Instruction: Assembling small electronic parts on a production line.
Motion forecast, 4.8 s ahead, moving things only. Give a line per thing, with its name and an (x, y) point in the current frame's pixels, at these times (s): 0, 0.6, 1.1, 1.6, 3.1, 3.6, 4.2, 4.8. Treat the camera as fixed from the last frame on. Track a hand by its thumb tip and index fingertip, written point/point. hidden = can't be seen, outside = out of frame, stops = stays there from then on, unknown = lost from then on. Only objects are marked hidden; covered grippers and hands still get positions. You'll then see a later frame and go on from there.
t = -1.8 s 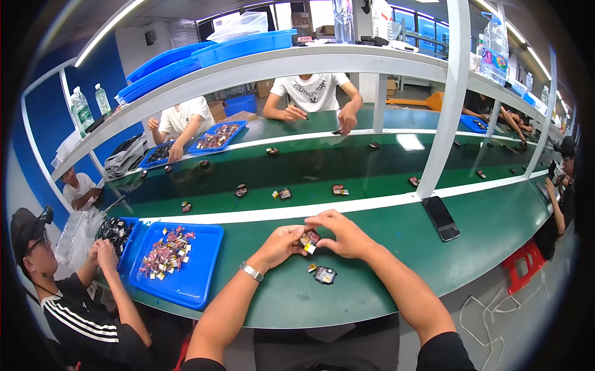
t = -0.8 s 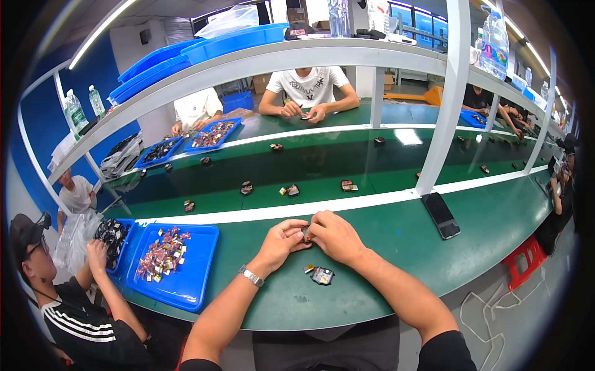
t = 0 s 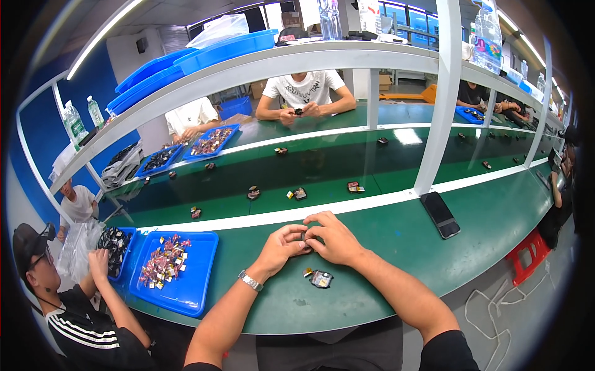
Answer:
small black electronic module with red circuit board: (306, 241) (321, 233) (323, 232) (320, 231) (302, 235) (311, 233) (313, 188) (353, 187)
small black electronic module with red circuit board: (297, 194) (297, 194) (297, 194) (297, 194) (297, 194) (297, 194) (297, 194) (349, 184)
left hand: (304, 244)/(307, 229) (299, 239)/(303, 229) (299, 239)/(302, 229) (299, 237)/(302, 228) (299, 236)/(302, 226) (299, 236)/(301, 226) (301, 231)/(299, 217) (303, 233)/(308, 224)
right hand: (312, 242)/(311, 239) (307, 244)/(306, 239) (304, 244)/(302, 238) (304, 242)/(301, 237) (306, 239)/(306, 234) (307, 238)/(307, 232) (318, 200)/(321, 190) (357, 189)/(367, 177)

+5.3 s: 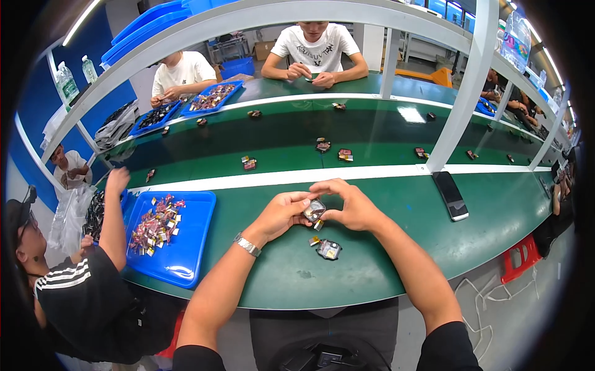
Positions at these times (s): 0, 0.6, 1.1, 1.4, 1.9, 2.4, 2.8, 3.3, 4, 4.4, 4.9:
small black electronic module with red circuit board: (314, 211) (341, 191) (359, 195) (373, 192) (387, 189) (390, 193) (383, 191) (390, 187) (383, 184) (379, 188) (379, 193)
left hand: (307, 199)/(320, 196) (309, 203)/(314, 193) (310, 209)/(316, 194) (310, 203)/(313, 194) (306, 202)/(311, 191) (305, 201)/(309, 191) (304, 200)/(307, 191) stops
right hand: (327, 217)/(315, 189) (321, 209)/(318, 204) (321, 207)/(320, 205) (320, 210)/(317, 207) (316, 207)/(315, 203) (313, 209)/(311, 203) (311, 210)/(307, 202) (313, 207)/(309, 201) (315, 205)/(315, 198) stops

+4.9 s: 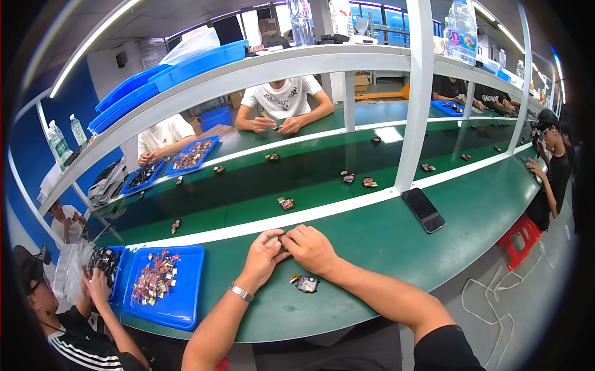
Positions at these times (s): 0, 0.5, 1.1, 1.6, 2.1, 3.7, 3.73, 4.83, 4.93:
small black electronic module with red circuit board: (281, 243) (293, 240) (262, 211) (265, 210) (307, 200) stops
small black electronic module with red circuit board: (348, 177) (348, 177) (358, 175) (319, 196) (285, 230) (292, 238) (292, 238) (292, 244) (292, 244)
small black electronic module with red circuit board: (286, 203) (286, 203) (286, 203) (286, 203) (314, 197) (312, 261) stops
left hand: (281, 241)/(283, 232) (274, 235)/(273, 229) (256, 208)/(254, 208) (264, 215)/(266, 213) (278, 230)/(283, 225) (289, 240)/(292, 229) (289, 240)/(292, 229) (287, 238)/(289, 236) (287, 238)/(288, 236)
right hand: (292, 247)/(292, 242) (299, 234)/(293, 227) (357, 183)/(364, 166) (325, 209)/(324, 180) (310, 205)/(320, 181) (298, 245)/(296, 239) (299, 245)/(296, 239) (294, 240)/(292, 238) (294, 240)/(291, 238)

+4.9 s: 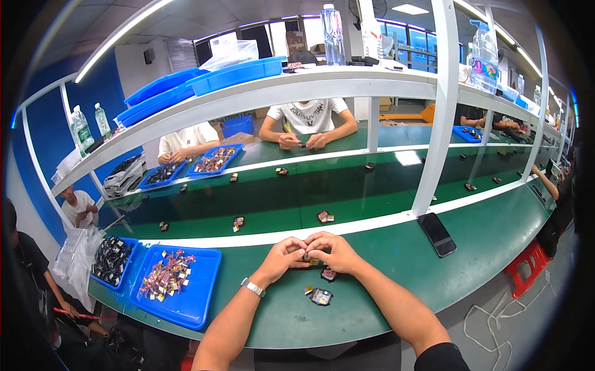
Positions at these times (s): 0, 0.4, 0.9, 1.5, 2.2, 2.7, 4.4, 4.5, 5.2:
small black electronic module with red circuit board: (325, 217) (325, 217) (325, 217) (325, 217) (325, 217) (325, 217) (325, 217) (325, 217) (382, 203)
small black electronic module with red circuit board: (308, 257) (308, 254) (311, 248) (309, 248) (309, 248) (307, 246) hidden hidden (354, 195)
left hand: (304, 251)/(305, 249) (304, 252)/(305, 248) (302, 250)/(304, 240) (302, 248)/(304, 240) (301, 248)/(304, 240) (300, 248)/(304, 240) (297, 241)/(298, 232) (296, 240)/(297, 231) (297, 247)/(300, 242)
right hand: (310, 253)/(307, 251) (310, 255)/(310, 252) (309, 253)/(307, 250) (308, 254)/(305, 249) (311, 249)/(309, 244) (309, 252)/(309, 246) (314, 233)/(315, 228) (319, 227)/(320, 221) (373, 212)/(379, 200)

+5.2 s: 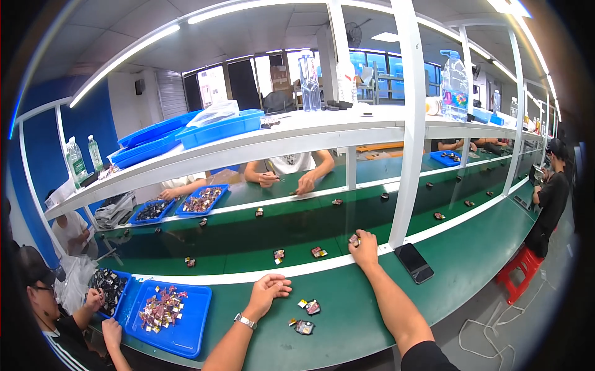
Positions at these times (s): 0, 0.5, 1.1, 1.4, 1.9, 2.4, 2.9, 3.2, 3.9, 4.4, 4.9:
small black electronic module with red circuit board: (355, 240) (289, 267) (358, 227) (367, 226) stops
small black electronic module with red circuit board: (279, 256) (279, 256) (279, 256) (279, 256) (287, 246) (260, 259) (255, 254) (253, 254) (263, 258) (268, 260) (266, 264)
left hand: (279, 283)/(282, 279) (284, 281)/(288, 273) (267, 278)/(270, 273) (262, 280)/(265, 277) (266, 277)/(269, 274) (283, 286)/(290, 287) (279, 284)/(286, 278) (279, 286)/(283, 276) (285, 291)/(288, 281) (283, 288)/(285, 282) (283, 289)/(285, 288)
right hand: (350, 247)/(356, 234) (294, 282)/(298, 264) (353, 237)/(361, 227) (343, 250)/(349, 240) (294, 254)/(311, 245) (297, 296)/(293, 277) (297, 291)/(295, 284) (291, 294)/(291, 288) stops

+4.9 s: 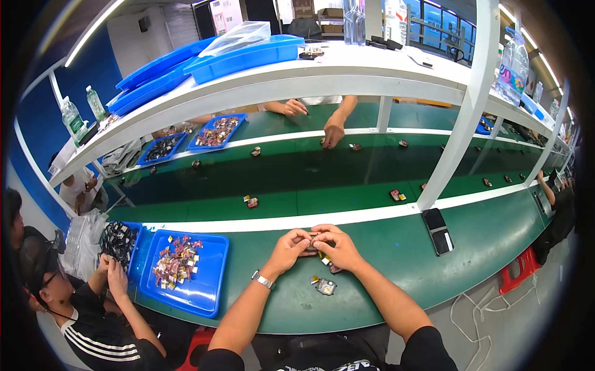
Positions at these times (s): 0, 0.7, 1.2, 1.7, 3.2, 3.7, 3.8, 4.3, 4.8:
small black electronic module with red circuit board: (312, 244) (313, 238) (311, 238) (310, 237) (310, 238) (311, 238) (312, 239) (309, 232) (358, 192)
left hand: (307, 241)/(309, 240) (304, 239)/(309, 232) (303, 239)/(306, 232) (302, 239)/(303, 232) (303, 239)/(307, 231) (306, 240)/(308, 232) (307, 240)/(309, 232) (303, 238)/(304, 223) (306, 238)/(310, 230)
right hand: (316, 245)/(313, 241) (314, 246)/(313, 240) (312, 245)/(311, 239) (310, 245)/(307, 239) (313, 242)/(313, 236) (313, 243)/(313, 239) (314, 243)/(314, 239) (312, 239)/(311, 226) (348, 215)/(355, 201)

